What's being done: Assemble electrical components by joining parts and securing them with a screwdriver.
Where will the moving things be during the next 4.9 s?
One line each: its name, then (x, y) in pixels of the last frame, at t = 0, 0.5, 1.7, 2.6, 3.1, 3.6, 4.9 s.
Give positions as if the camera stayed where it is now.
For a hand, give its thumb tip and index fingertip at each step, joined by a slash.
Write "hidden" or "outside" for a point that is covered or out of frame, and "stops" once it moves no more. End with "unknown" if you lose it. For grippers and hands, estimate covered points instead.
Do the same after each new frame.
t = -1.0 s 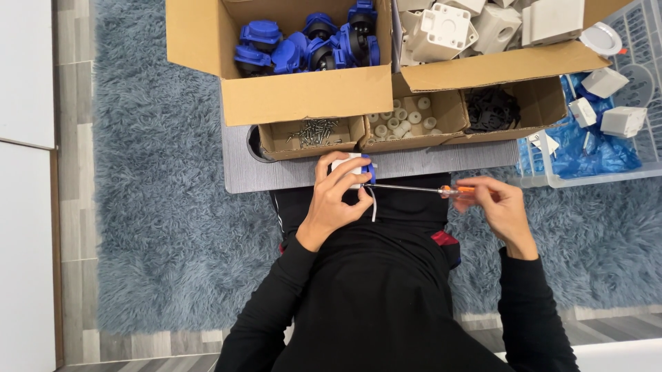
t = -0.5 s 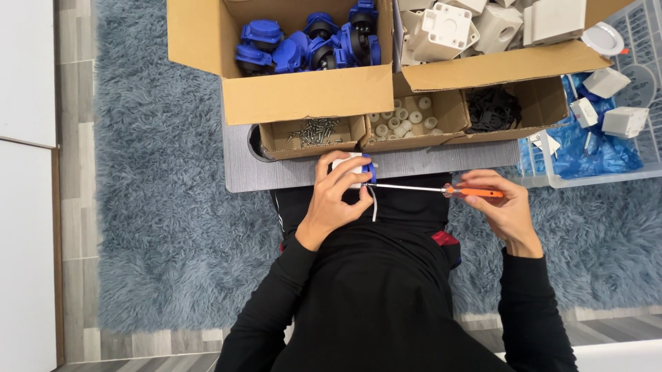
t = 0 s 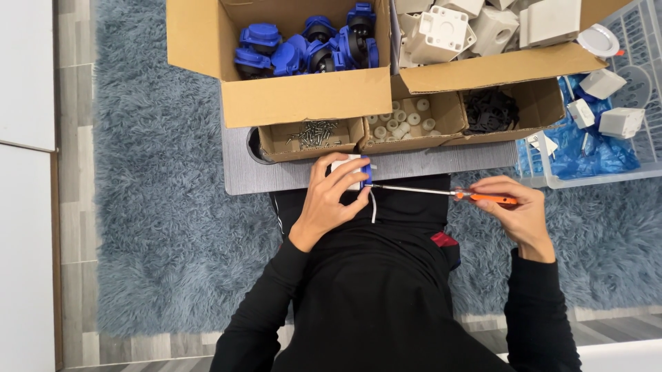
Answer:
orange-handled screwdriver: (453, 193) (458, 185) (437, 167) stops
blue and black socket insert: (366, 173) (368, 177) (370, 182) (355, 185) (352, 183) (372, 210) (320, 220)
white socket housing: (348, 173) (351, 176) (360, 183) (359, 184) (362, 182) (353, 178) (353, 178)
left hand: (369, 184)/(366, 179) (352, 169)/(352, 166) (372, 198)/(375, 172) (355, 200)/(373, 174) (359, 202)/(360, 175) (371, 227)/(369, 204) (303, 228)/(325, 200)
right hand: (474, 203)/(476, 191) (479, 198)/(482, 185) (461, 172)/(463, 166) (391, 209)/(388, 197) (363, 211)/(369, 175) (388, 208)/(378, 192) (581, 122)/(593, 112)

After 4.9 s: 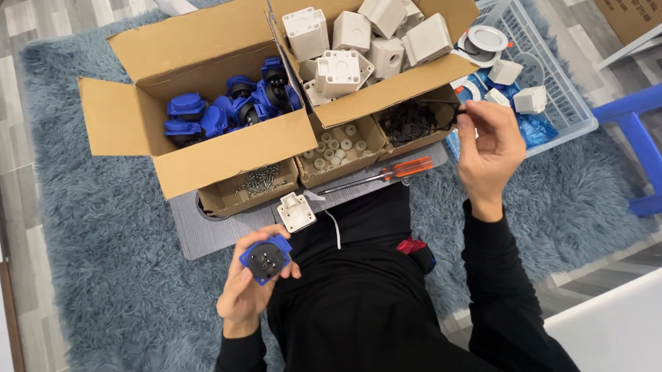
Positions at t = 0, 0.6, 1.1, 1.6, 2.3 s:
orange-handled screwdriver: (380, 177) (380, 177) (388, 180) (373, 215) (376, 219)
blue and black socket insert: (266, 258) (275, 256) (272, 252) (285, 245) (289, 245)
left hand: (249, 271)/(267, 238) (255, 259)/(279, 239) (247, 252)/(274, 233) (261, 235)/(290, 228) (273, 229)/(299, 228)
right hand: (463, 114)/(467, 104) (389, 175)/(387, 170) (384, 180)/(372, 182) (371, 217)/(357, 219) (360, 222)/(338, 228)

